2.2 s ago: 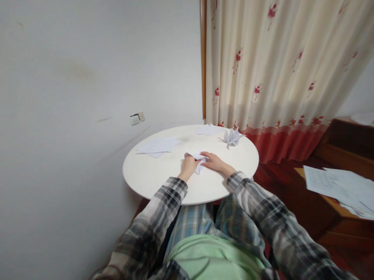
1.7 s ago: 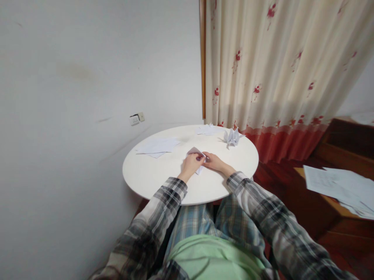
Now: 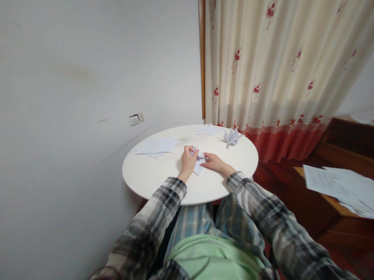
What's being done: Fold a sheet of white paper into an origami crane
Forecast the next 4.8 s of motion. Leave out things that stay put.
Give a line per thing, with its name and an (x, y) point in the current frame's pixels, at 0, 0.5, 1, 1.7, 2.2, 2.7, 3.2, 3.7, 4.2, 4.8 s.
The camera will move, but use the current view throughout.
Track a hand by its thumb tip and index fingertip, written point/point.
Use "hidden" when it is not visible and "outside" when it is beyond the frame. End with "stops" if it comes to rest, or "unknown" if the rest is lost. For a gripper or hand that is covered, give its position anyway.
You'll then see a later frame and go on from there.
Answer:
folded white origami paper: (199, 160) (198, 161) (199, 162) (200, 161) (198, 162) (198, 162) (199, 163) (200, 162) (202, 151) (202, 151)
left hand: (196, 150)/(193, 150) (196, 150)/(193, 151) (197, 150)/(194, 152) (199, 151)/(196, 151) (197, 149)/(196, 150) (197, 150)/(195, 146) (200, 151)/(199, 151) (199, 149)/(199, 151) (203, 157)/(205, 159) (203, 162)/(210, 161)
right hand: (201, 165)/(200, 156) (201, 160)/(201, 161) (202, 160)/(204, 163) (204, 160)/(205, 162) (202, 159)/(202, 160) (202, 159)/(205, 161) (203, 159)/(205, 161) (203, 161)/(205, 162) (208, 157)/(209, 159) (209, 155)/(209, 157)

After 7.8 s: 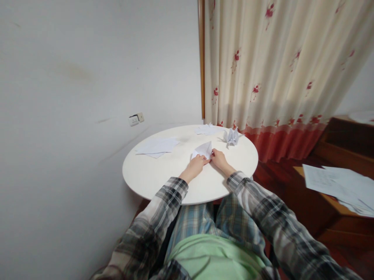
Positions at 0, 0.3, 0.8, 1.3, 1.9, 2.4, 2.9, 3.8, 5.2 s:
left hand: (203, 163)/(211, 162) (202, 163)/(210, 162) (204, 164)/(211, 163) (206, 164)/(212, 164) (205, 164)/(212, 164) (205, 164)/(212, 165) (195, 155)/(198, 151) (196, 160)/(193, 153) (201, 162)/(195, 148)
right hand: (213, 156)/(211, 155) (210, 157)/(211, 156) (210, 152)/(211, 157) (212, 148)/(211, 154) (211, 157)/(211, 153) (212, 157)/(212, 153) (213, 157)/(211, 153) (209, 156)/(211, 153) (205, 161)/(204, 162)

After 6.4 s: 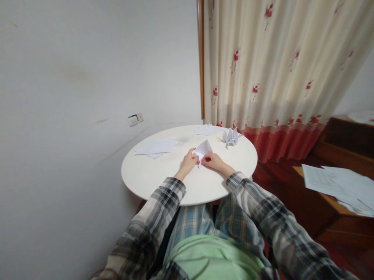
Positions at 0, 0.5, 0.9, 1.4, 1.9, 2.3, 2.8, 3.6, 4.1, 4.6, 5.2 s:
left hand: (198, 158)/(197, 149) (198, 157)/(196, 148) (198, 160)/(199, 150) (199, 160)/(200, 157) (201, 162)/(200, 160) (202, 166)/(201, 162) (201, 168)/(201, 162) (201, 166)/(200, 162) (201, 168)/(200, 162) (199, 163)/(196, 155) (201, 164)/(201, 154)

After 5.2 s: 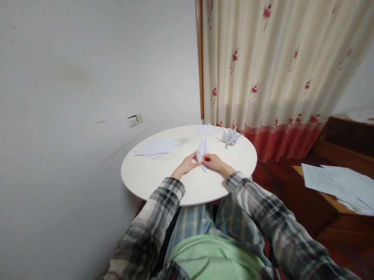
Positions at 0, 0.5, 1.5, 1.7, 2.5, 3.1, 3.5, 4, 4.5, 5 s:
left hand: (201, 164)/(201, 154) (199, 162)/(200, 155) (204, 169)/(200, 156) (203, 169)/(199, 155) (205, 170)/(199, 154) (205, 172)/(197, 152) (205, 171)/(196, 151) (205, 172)/(197, 151) (203, 164)/(198, 153) (201, 164)/(199, 156)

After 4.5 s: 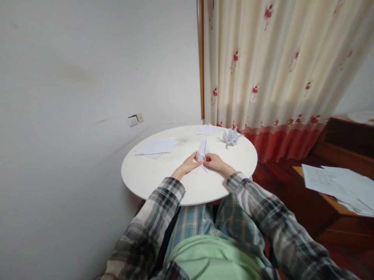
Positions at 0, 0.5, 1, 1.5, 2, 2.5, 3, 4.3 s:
left hand: (203, 164)/(199, 153) (201, 163)/(199, 155) (201, 163)/(200, 155) (199, 161)/(200, 157) (199, 162)/(199, 159) (199, 162)/(197, 162) (198, 162)/(198, 159) (198, 161)/(196, 162)

